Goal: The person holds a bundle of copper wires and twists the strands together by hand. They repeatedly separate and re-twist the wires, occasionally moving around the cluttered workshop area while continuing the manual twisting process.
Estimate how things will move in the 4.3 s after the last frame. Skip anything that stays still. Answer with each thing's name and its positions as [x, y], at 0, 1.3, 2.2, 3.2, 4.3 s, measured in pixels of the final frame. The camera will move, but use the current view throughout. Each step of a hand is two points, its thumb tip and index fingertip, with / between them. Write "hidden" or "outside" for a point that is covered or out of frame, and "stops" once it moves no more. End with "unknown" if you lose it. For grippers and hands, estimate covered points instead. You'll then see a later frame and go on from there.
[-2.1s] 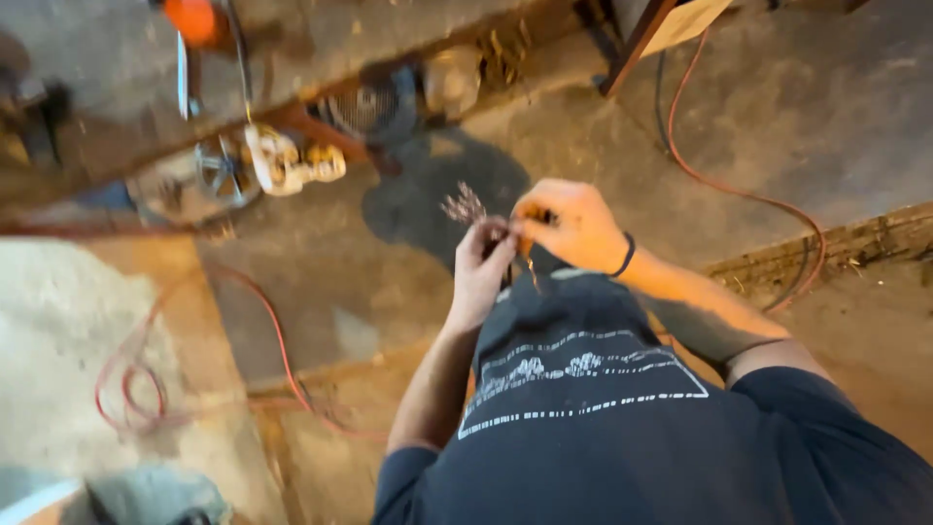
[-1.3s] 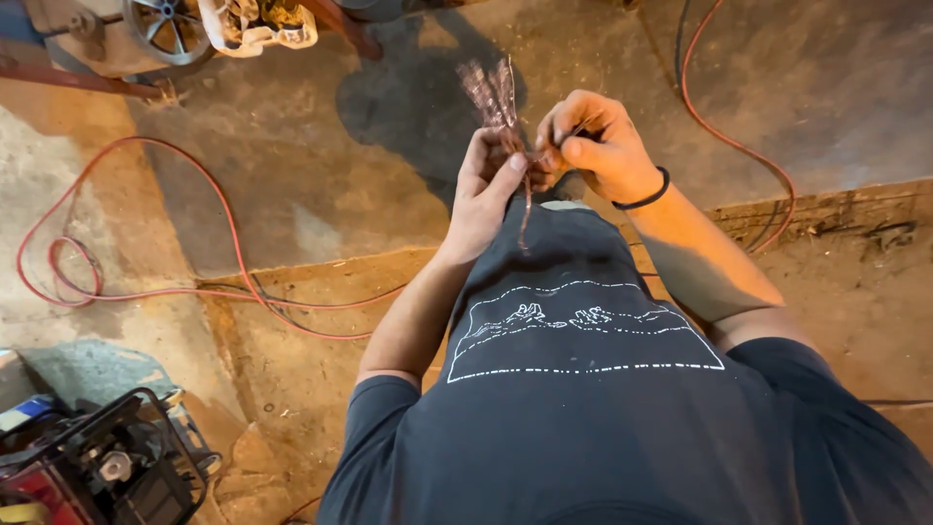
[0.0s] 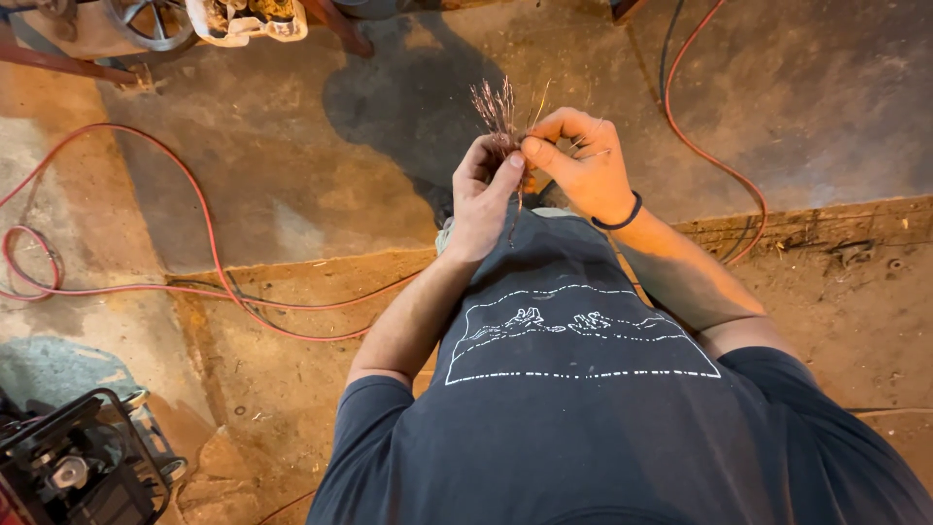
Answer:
bundle of copper wires: [512, 140] [512, 153] [489, 148] [482, 155] [514, 164]
left hand: [521, 157]/[518, 150] [524, 158]/[519, 156] [512, 157]/[513, 147] [498, 150]/[493, 141] [530, 174]/[535, 165]
right hand: [520, 144]/[530, 147] [521, 147]/[537, 155] [700, 71]/[662, 43] [545, 136]/[540, 120] [521, 155]/[514, 147]

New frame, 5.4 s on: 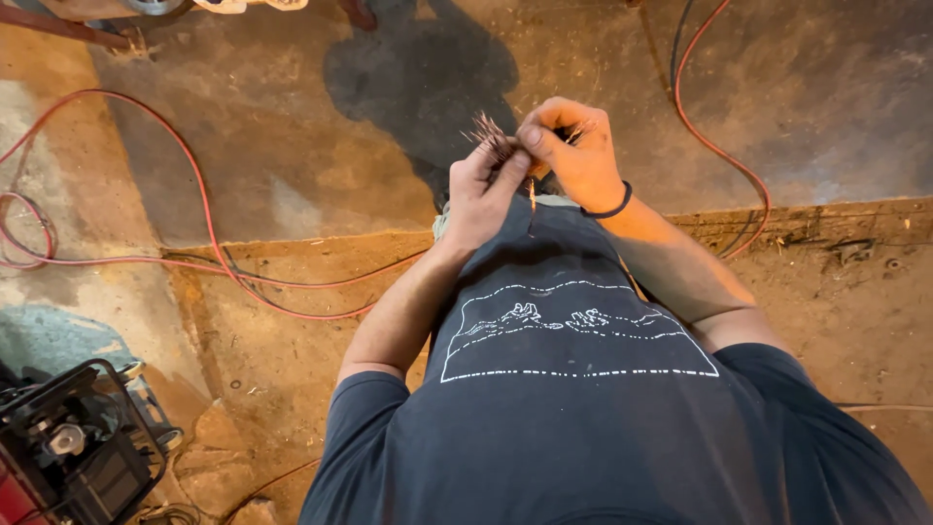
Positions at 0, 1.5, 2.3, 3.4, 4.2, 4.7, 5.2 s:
bundle of copper wires: [510, 150] [512, 141] [538, 154] [495, 128] [515, 128] [502, 126] [491, 133]
left hand: [519, 160]/[527, 147] [524, 156]/[509, 157] [549, 157]/[537, 151] [500, 128]/[503, 120] [527, 154]/[528, 148] [503, 139]/[508, 131] [501, 141]/[511, 133]
right hand: [530, 133]/[529, 138] [526, 180]/[531, 150] [599, 158]/[607, 225] [560, 168]/[574, 203] [523, 132]/[536, 129] [514, 137]/[526, 127] [522, 128]/[535, 137]

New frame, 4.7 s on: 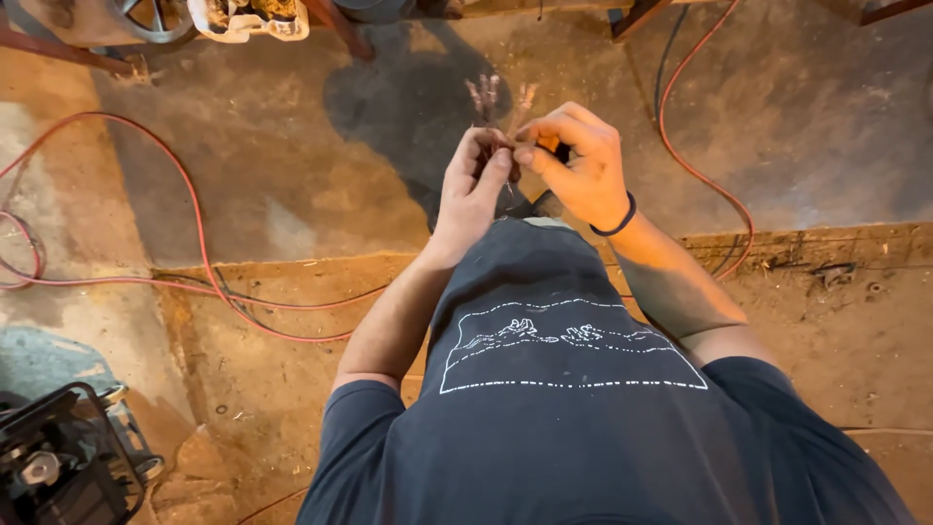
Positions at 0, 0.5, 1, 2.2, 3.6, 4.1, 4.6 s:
bundle of copper wires: [504, 140] [493, 147] [499, 145] [519, 151] stops
left hand: [505, 152]/[509, 145] [503, 153]/[512, 147] [502, 155]/[514, 146] [521, 155]/[526, 152] [521, 153]/[526, 147] [520, 158]/[524, 149] [530, 162]/[530, 160]
right hand: [516, 150]/[527, 141] [524, 142]/[535, 151] [514, 155]/[522, 153] [530, 140]/[526, 122] [535, 133]/[535, 131] [561, 131]/[552, 129] [527, 144]/[538, 137]

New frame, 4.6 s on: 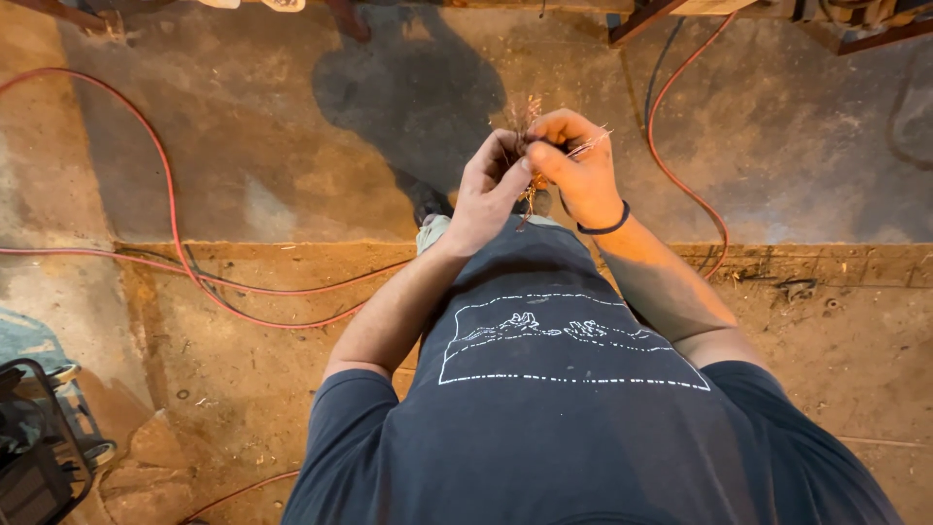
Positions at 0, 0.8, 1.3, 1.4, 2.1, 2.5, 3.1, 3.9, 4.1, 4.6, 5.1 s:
bundle of copper wires: [528, 153] [503, 150] [508, 153] [508, 149] [526, 174] [531, 168] [526, 165] [518, 163] [523, 165] [517, 164] [517, 158]
left hand: [534, 160]/[534, 158] [505, 134]/[517, 159] [520, 163]/[526, 147] [519, 160]/[526, 149] [527, 188]/[532, 154] [530, 183]/[523, 171] [528, 182]/[523, 169] [520, 166]/[519, 151] [526, 176]/[527, 162] [521, 173]/[516, 169] [515, 167]/[513, 155]
right hand: [532, 141]/[542, 135] [561, 140]/[546, 137] [642, 116]/[649, 114] [564, 155]/[572, 150] [555, 162]/[556, 142] [534, 182]/[539, 169] [540, 166]/[542, 160] [560, 154]/[561, 133] [544, 160]/[539, 141] [540, 161]/[536, 162] [536, 159]/[534, 160]

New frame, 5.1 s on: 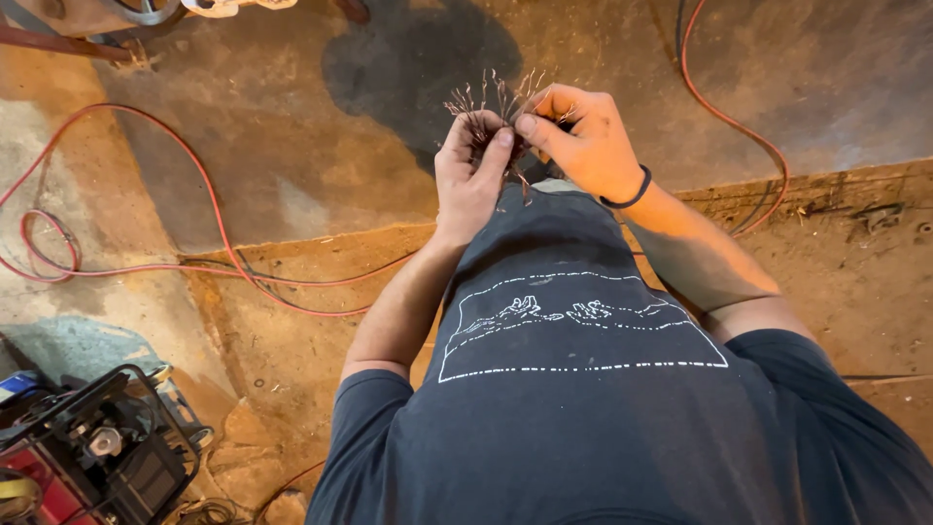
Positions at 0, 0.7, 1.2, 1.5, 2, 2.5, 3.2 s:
left hand: [506, 140]/[502, 128] [504, 145]/[483, 126] [513, 152]/[493, 133] [503, 146]/[480, 127] [507, 146]/[488, 126] [513, 152]/[507, 133] [513, 148]/[506, 134]
right hand: [526, 129]/[525, 130] [526, 134]/[521, 131] [525, 134]/[529, 131] [528, 133]/[533, 130] [537, 136]/[533, 110] [525, 133]/[522, 125] [533, 131]/[538, 110]

